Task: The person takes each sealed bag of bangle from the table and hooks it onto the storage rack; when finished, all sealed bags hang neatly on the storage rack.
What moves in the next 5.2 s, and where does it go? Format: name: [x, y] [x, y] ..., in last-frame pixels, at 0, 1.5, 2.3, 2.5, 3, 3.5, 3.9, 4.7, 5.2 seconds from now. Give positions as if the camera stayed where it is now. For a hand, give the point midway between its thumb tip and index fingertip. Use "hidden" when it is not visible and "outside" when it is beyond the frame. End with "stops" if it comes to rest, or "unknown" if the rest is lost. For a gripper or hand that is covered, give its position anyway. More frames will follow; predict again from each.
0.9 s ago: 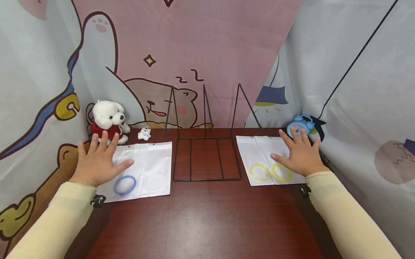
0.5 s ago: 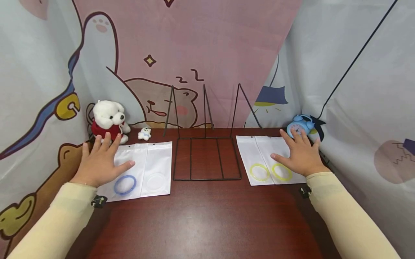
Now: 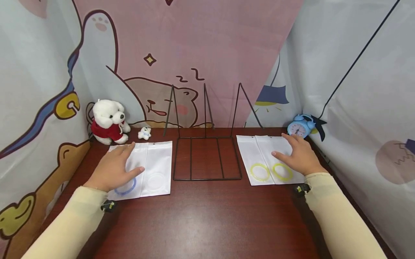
left hand: [142, 156] [182, 163] [179, 168] stops
right hand: [283, 143] [293, 144] [293, 148] [294, 149] [297, 153] [301, 158] [302, 158] [301, 155] [297, 148]

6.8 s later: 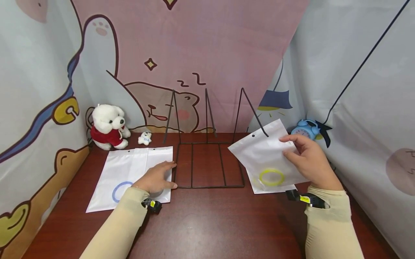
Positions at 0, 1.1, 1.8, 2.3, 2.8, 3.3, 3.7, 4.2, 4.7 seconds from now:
white sealed bag with yellow bangle: [269, 155] [275, 157] [274, 155] [269, 153] [263, 152] [254, 154] [254, 154] [253, 153] [254, 149]
right hand: [288, 145] [293, 147] [292, 143] [288, 141] [284, 144] [277, 152] [274, 156] [271, 158] [272, 151]

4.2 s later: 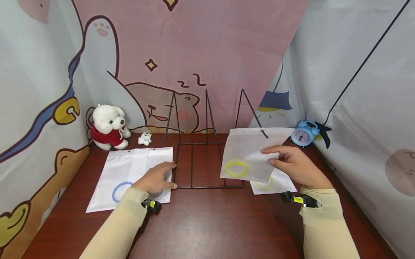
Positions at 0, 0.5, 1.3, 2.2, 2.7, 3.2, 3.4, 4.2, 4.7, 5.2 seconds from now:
white sealed bag with yellow bangle: [253, 153] [254, 150] [251, 141] [244, 140] [244, 139] [244, 140] [244, 138] [244, 129] [246, 124] [246, 121]
right hand: [270, 158] [272, 152] [269, 144] [255, 154] [252, 159] [251, 161] [252, 159] [257, 151] stops

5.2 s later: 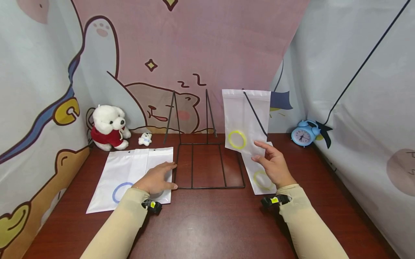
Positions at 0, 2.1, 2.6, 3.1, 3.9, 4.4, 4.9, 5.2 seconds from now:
right hand: [259, 149] [279, 159] [280, 164] [280, 164] [281, 163] [279, 165] [282, 160] [282, 159]

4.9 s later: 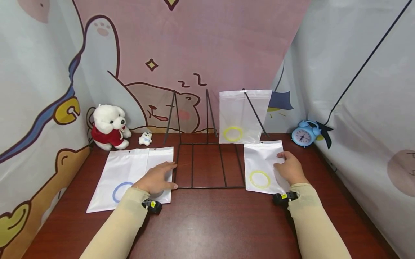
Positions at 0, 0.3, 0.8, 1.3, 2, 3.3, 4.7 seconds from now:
white sealed bag with yellow bangle: [265, 167] [266, 165] [268, 165] [269, 166] [277, 163] [288, 153] [267, 152]
right hand: [283, 161] [283, 159] [284, 157] [286, 155] [297, 150] [312, 143] [292, 145]

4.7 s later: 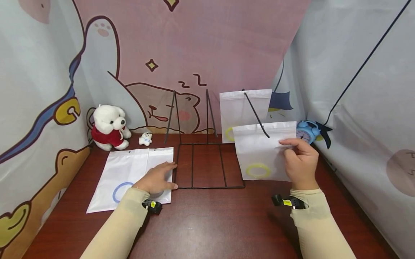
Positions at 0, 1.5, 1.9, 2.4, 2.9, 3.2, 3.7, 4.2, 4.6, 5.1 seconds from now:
white sealed bag with yellow bangle: [267, 152] [236, 165] [232, 164] [231, 162] [229, 158] [227, 158] [224, 157] [220, 160] stops
right hand: [292, 145] [259, 158] [257, 158] [258, 158] [255, 155] [253, 154] [249, 161] [244, 166] [243, 169] [241, 174]

